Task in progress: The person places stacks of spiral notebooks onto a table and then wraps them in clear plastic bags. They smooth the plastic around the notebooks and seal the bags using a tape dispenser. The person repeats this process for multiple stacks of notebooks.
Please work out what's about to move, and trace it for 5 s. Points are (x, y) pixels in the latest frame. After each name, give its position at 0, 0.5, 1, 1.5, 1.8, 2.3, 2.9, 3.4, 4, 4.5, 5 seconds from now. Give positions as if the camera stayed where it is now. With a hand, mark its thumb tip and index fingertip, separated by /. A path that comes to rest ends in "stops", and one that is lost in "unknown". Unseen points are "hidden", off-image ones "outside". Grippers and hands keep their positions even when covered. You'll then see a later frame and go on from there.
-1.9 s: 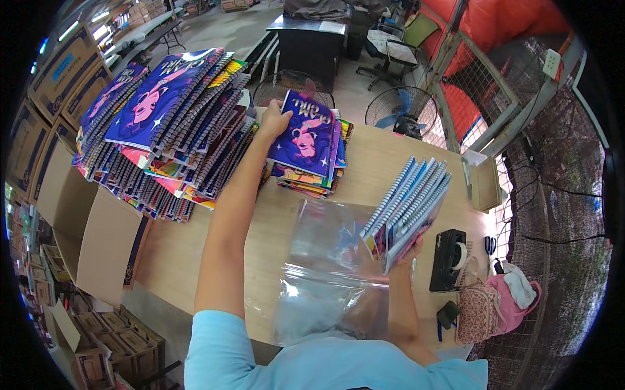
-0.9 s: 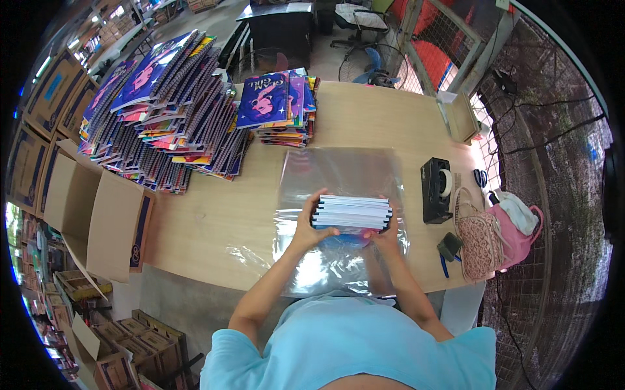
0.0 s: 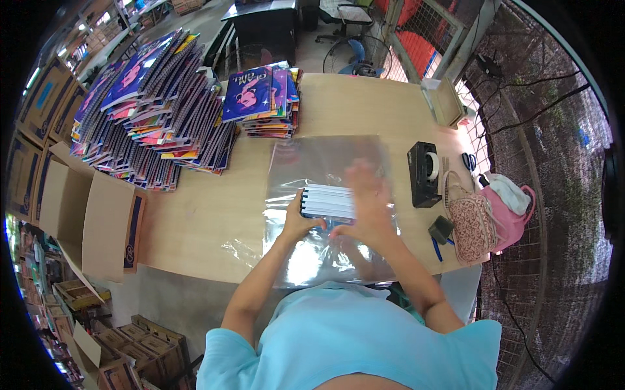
stack of spiral notebooks with blue and pink cover: (330, 206) (351, 202) (333, 209) (331, 205) stops
clear plastic wrapping sheet: (330, 213) (330, 213) (330, 213) (330, 213) (330, 217) (331, 217) (331, 217) (333, 202) (331, 200) (326, 197) (328, 193)
left hand: (327, 224)/(313, 193) (333, 217)/(309, 194) (320, 225)/(322, 224) (322, 224)/(323, 225) (318, 272)/(325, 262) (326, 257)/(329, 246) (298, 255)/(305, 243) (323, 214)/(297, 195) (353, 245)/(349, 219) (353, 254)/(353, 224) unknown
right hand: (343, 226)/(381, 170) (363, 206)/(373, 194) (316, 192)/(328, 186) (316, 190)/(328, 174) (337, 233)/(338, 218) (362, 260)/(356, 250) (395, 247)/(392, 241) (390, 192)/(393, 193) (388, 192)/(392, 191) (335, 165)/(337, 157) (339, 153)/(337, 147)

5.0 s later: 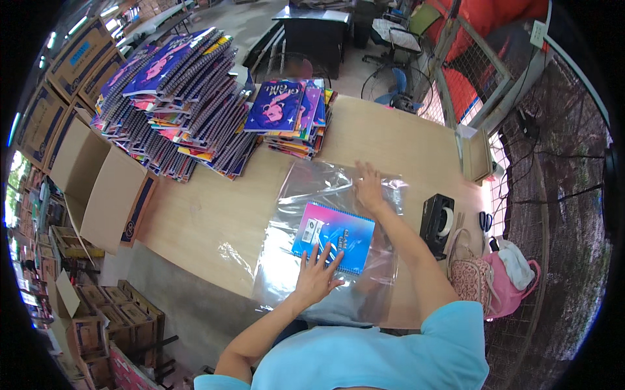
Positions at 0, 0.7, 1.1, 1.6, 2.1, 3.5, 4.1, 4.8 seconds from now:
clear plastic wrapping sheet: (337, 222) (338, 220) (336, 222) (335, 223) (335, 226) (340, 231) (338, 238) (337, 240)
right hand: (358, 186)/(357, 180) (361, 181)/(360, 178) (356, 174)/(354, 172) (352, 185)/(354, 180) (352, 193)/(350, 186) (339, 243)/(341, 241) (335, 255)/(338, 245) (375, 248)/(371, 234)

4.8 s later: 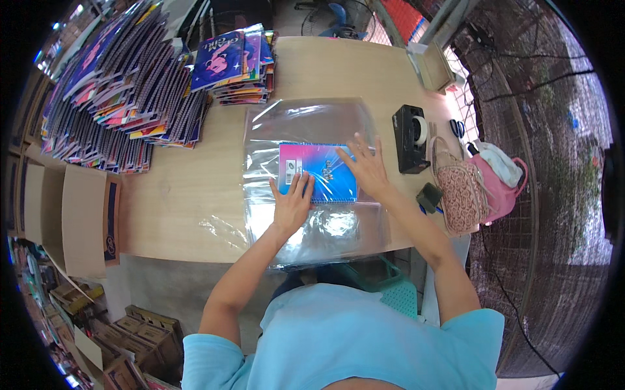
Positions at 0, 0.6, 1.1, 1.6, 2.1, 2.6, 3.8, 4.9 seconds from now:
stack of spiral notebooks with blue and pink cover: (317, 173) (312, 174) (312, 173) (311, 174) (313, 173) (313, 174) (312, 174) (312, 194)
clear plastic wrapping sheet: (315, 173) (316, 174) (316, 174) (310, 174) (313, 173) (314, 174) (312, 174) (309, 193)
left hand: (311, 206)/(312, 178) (304, 209)/(305, 180) (303, 208)/(304, 180) (304, 208)/(306, 180) (305, 195)/(297, 169) (298, 204)/(296, 178) (291, 193)/(288, 173) (306, 220)/(265, 195)
right hand: (357, 169)/(348, 157) (424, 156)/(423, 160) (432, 165)/(431, 166) (358, 171)/(358, 163) (323, 185)/(346, 151) (420, 159)/(423, 162) (316, 186)/(338, 149) (332, 219)/(356, 172)

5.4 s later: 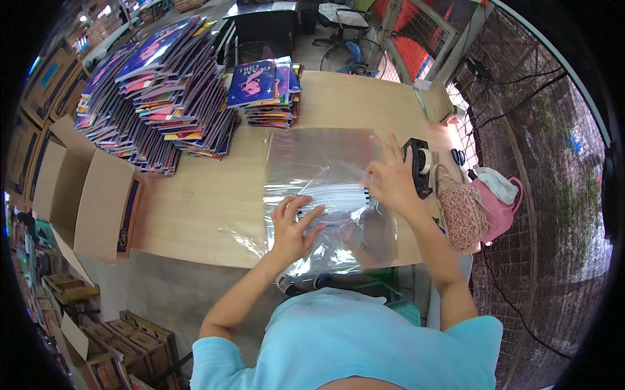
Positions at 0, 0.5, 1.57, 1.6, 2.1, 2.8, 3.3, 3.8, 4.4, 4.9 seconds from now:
left hand: (320, 227)/(321, 209) (301, 248)/(338, 213) (313, 245)/(331, 211) (313, 244)/(332, 210) (308, 246)/(326, 211) (308, 246)/(330, 211) (328, 176)/(319, 143) (326, 213)/(316, 190) (319, 204)/(319, 198) (318, 205)/(318, 203)
right hand: (371, 178)/(378, 170) (364, 199)/(363, 192) (327, 179)/(342, 148) (331, 173)/(345, 146) (425, 181)/(425, 184) (331, 194)/(337, 139) (350, 220)/(351, 186) (346, 210)/(353, 203) (351, 200)/(347, 181) (340, 221)/(334, 215)

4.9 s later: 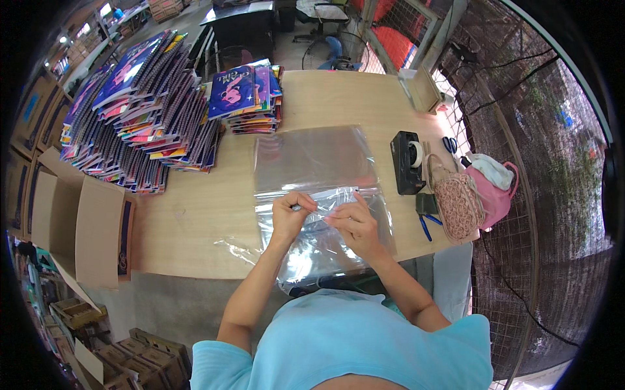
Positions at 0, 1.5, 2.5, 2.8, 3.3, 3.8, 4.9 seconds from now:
stack of spiral notebooks with blue and pink cover: (324, 211) (328, 203) (338, 207) (326, 216) (321, 222) (323, 221) (328, 219)
clear plastic wrapping sheet: (324, 210) (328, 203) (341, 208) (326, 215) (321, 220) (323, 220) (328, 218)
left hand: (311, 210)/(312, 208) (323, 220)/(325, 188) (315, 220)/(288, 180) (313, 240)/(281, 197) (307, 219)/(306, 187) (304, 252)/(287, 224) (315, 264)/(319, 223)
right hand: (334, 225)/(328, 221) (413, 190)/(411, 191) (328, 245)/(325, 224) (334, 236)/(346, 202) (356, 241)/(360, 235) (365, 255)/(366, 251) (366, 181)/(369, 163)

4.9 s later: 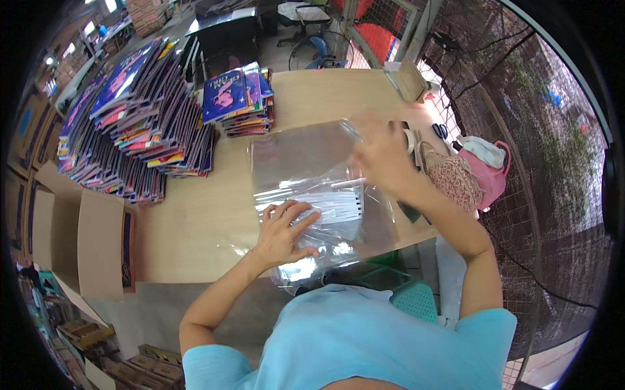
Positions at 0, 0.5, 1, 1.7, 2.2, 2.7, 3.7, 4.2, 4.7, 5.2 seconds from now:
left hand: (318, 255)/(317, 214) (295, 256)/(327, 220) (293, 255)/(324, 223) (304, 251)/(317, 217) (291, 253)/(314, 217) (292, 251)/(312, 216) (319, 176)/(312, 148) (332, 246)/(337, 240) (308, 195)/(298, 158) (306, 207)/(297, 205)
right hand: (358, 166)/(359, 148) (349, 207)/(346, 203) (321, 209)/(310, 190) (312, 197)/(326, 150) (411, 162)/(413, 167) (406, 176)/(404, 177) (328, 219)/(334, 205) (343, 231)/(342, 214) (333, 246)/(350, 210) (328, 203)/(339, 201)

